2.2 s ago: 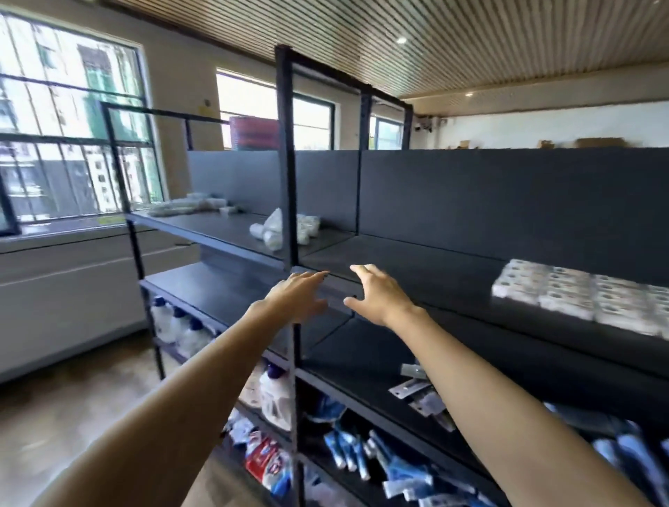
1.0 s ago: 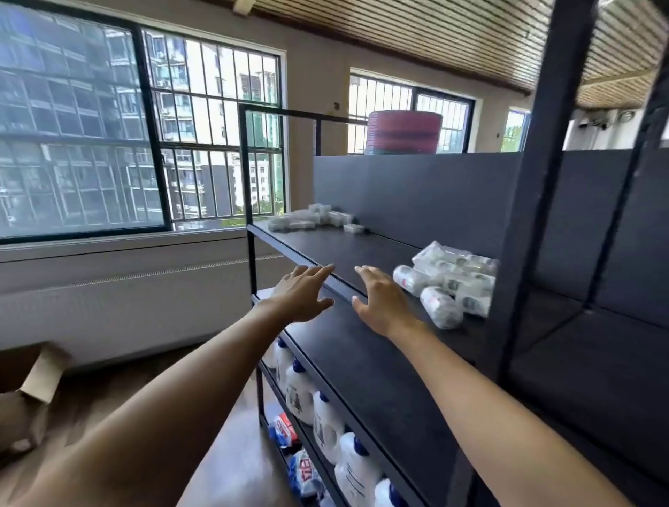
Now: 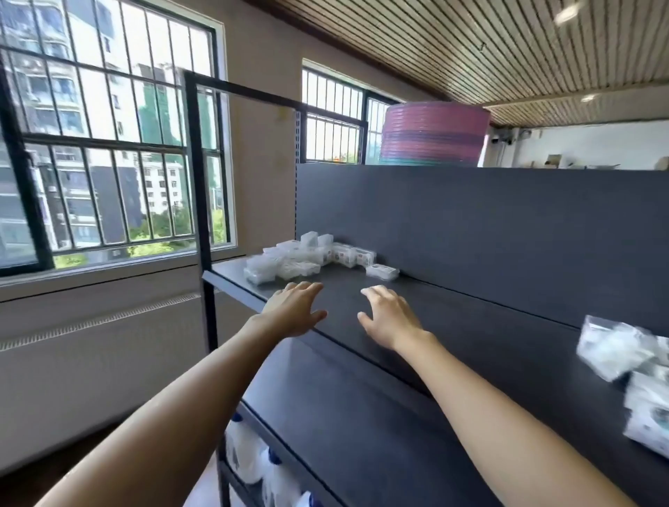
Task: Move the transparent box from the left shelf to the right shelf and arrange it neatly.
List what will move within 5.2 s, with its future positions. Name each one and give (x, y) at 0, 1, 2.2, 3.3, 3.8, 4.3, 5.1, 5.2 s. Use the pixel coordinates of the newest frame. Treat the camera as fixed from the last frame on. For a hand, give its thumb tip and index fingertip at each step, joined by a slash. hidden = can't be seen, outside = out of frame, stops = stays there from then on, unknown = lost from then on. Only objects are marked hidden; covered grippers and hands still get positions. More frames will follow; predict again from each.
small transparent labeled box: (306, 269) (335, 267) (350, 277) (620, 451) hidden hidden hidden hidden
small transparent labeled box: (383, 272) (370, 271) (372, 285) outside hidden hidden hidden hidden
left hand: (327, 312)/(322, 280) (341, 267)/(335, 273) (358, 288)/(361, 278) (629, 498)/(648, 427) unknown
right hand: (360, 311)/(364, 289) (372, 270)/(375, 265) (368, 293)/(376, 288) outside unknown

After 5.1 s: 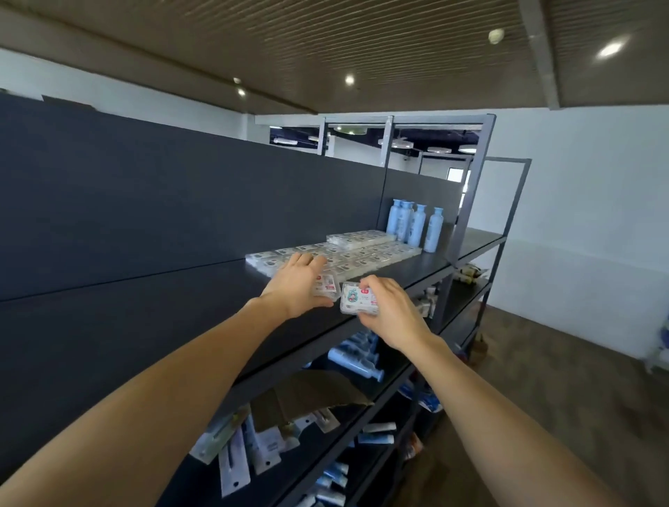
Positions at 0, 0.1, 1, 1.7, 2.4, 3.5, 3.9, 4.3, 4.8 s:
small transparent labeled box: (325, 286) (324, 279) (314, 244) (311, 242) (321, 240) hidden hidden hidden hidden
small transparent labeled box: (359, 298) (356, 292) (337, 241) (328, 238) (343, 236) hidden hidden hidden hidden
left hand: (334, 301)/(324, 258) (333, 294)/(324, 256) (320, 245)/(311, 243) (313, 243)/(306, 238) (314, 252)/(307, 243) outside unknown
right hand: (361, 314)/(362, 289) (357, 304)/(358, 281) (333, 247)/(329, 238) (331, 241)/(320, 237) (330, 255)/(318, 242) outside unknown

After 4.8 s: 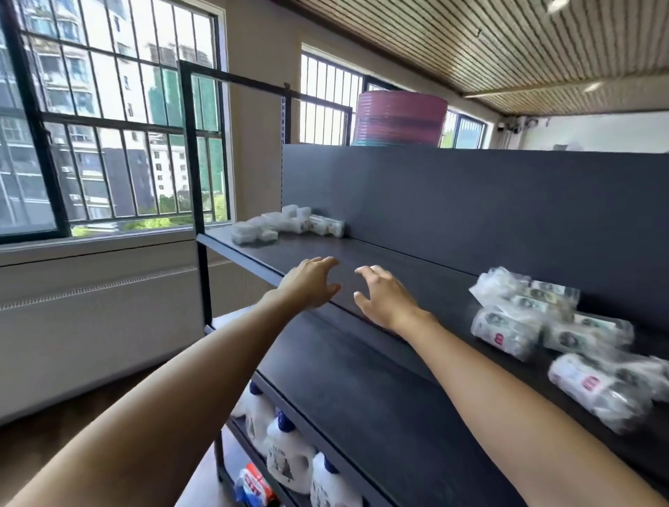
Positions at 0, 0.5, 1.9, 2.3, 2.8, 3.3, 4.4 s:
small transparent labeled box: (320, 225) (320, 225) (318, 222) (320, 225) (332, 232) (350, 249) (535, 430)
small transparent labeled box: (336, 228) (336, 228) (331, 227) (336, 228) (345, 238) (367, 253) outside
left hand: (342, 284)/(337, 258) (306, 254)/(307, 235) (321, 233)/(318, 221) (325, 230)/(319, 224) (334, 236)/(334, 230) (350, 257)/(356, 248) (526, 450)/(592, 458)
right hand: (357, 291)/(358, 270) (320, 261)/(325, 245) (339, 233)/(340, 226) (338, 236)/(341, 230) (347, 245)/(350, 239) (363, 261)/(372, 252) outside

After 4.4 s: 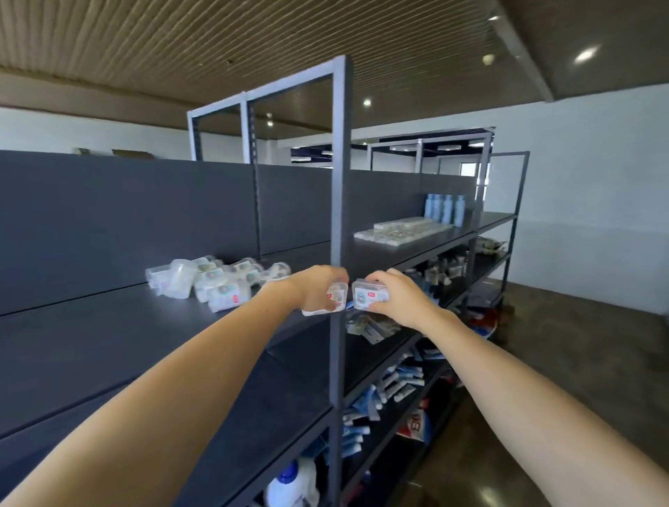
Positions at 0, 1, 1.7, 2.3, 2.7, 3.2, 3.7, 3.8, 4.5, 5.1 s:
small transparent labeled box: (328, 298) (410, 258) (400, 234) (392, 226) (389, 230) stops
small transparent labeled box: (369, 295) (435, 258) (418, 231) (405, 223) stops
left hand: (334, 306)/(343, 289) (411, 262)/(417, 251) (403, 236)/(402, 226) (398, 227)/(393, 224) (395, 226)/(389, 224) (399, 227)/(395, 225) (397, 226)/(393, 222) (397, 226)/(393, 222) (398, 223)/(393, 219) (395, 242)/(391, 242)
right hand: (368, 308)/(365, 284) (436, 266)/(433, 250) (416, 236)/(417, 225) (405, 226)/(403, 219) (403, 224)/(400, 224) (404, 225)/(398, 223) (406, 226)/(402, 224) (405, 225)/(402, 224) (407, 228)/(400, 220) (402, 243)/(393, 236)

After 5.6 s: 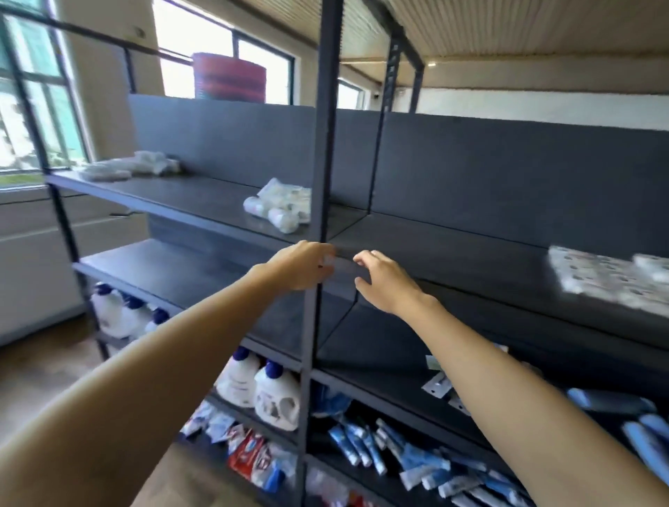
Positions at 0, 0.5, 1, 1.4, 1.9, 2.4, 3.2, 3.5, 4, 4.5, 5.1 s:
small transparent labeled box: hidden hidden hidden hidden hidden (92, 161) (105, 168) (121, 167) (160, 167) (191, 174) (202, 189)
small transparent labeled box: hidden hidden hidden hidden hidden (106, 166) (117, 173) (130, 175) (173, 173) (197, 180) (202, 198)
left hand: (330, 270)/(332, 263) (228, 252)/(230, 235) (182, 202)/(186, 189) (147, 188)/(150, 178) (101, 174)/(107, 164) (91, 165)/(94, 154) (110, 170)/(102, 162) (127, 171)/(119, 164) (161, 171)/(160, 160) (190, 179)/(195, 166) (197, 194)/(209, 180)
right hand: (360, 277)/(355, 260) (252, 260)/(252, 243) (199, 205)/(201, 192) (165, 189)/(168, 180) (118, 176)/(123, 168) (107, 170)/(113, 163) (111, 176)/(125, 170) (122, 173)/(141, 172) (169, 181)/(182, 169) (191, 186)/(206, 176) (198, 206)/(213, 188)

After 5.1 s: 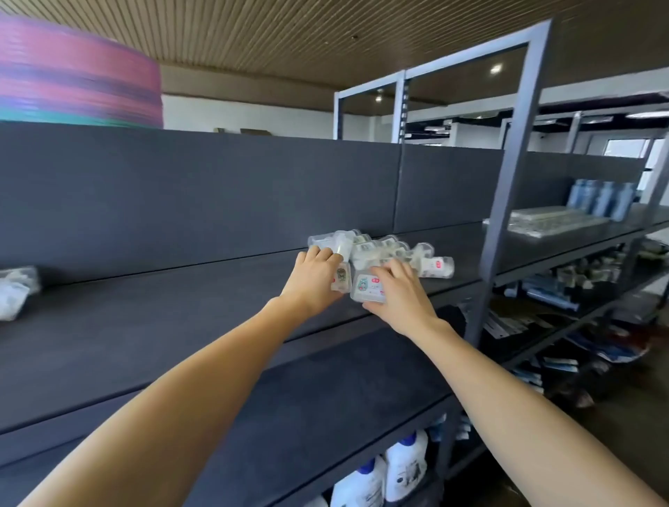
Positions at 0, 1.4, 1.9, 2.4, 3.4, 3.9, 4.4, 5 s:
small transparent labeled box: (340, 277) (564, 243) (538, 223) (532, 218) (510, 217) (501, 216) (505, 214) (514, 212)
small transparent labeled box: (369, 286) (587, 255) (561, 230) (546, 218) (517, 216) (510, 214) (513, 213) (522, 211)
left hand: (347, 287)/(340, 261) (568, 251)/(565, 228) (539, 228)/(535, 214) (533, 223)/(527, 214) (511, 217)/(504, 215) (504, 216)/(495, 216) (509, 215)/(498, 211) (519, 210)/(505, 205)
right hand: (364, 301)/(371, 267) (583, 267)/(590, 245) (559, 238)/(567, 227) (544, 223)/(546, 214) (524, 220)/(516, 217) (520, 217)/(506, 213) (517, 217)/(509, 211) (525, 213)/(514, 207)

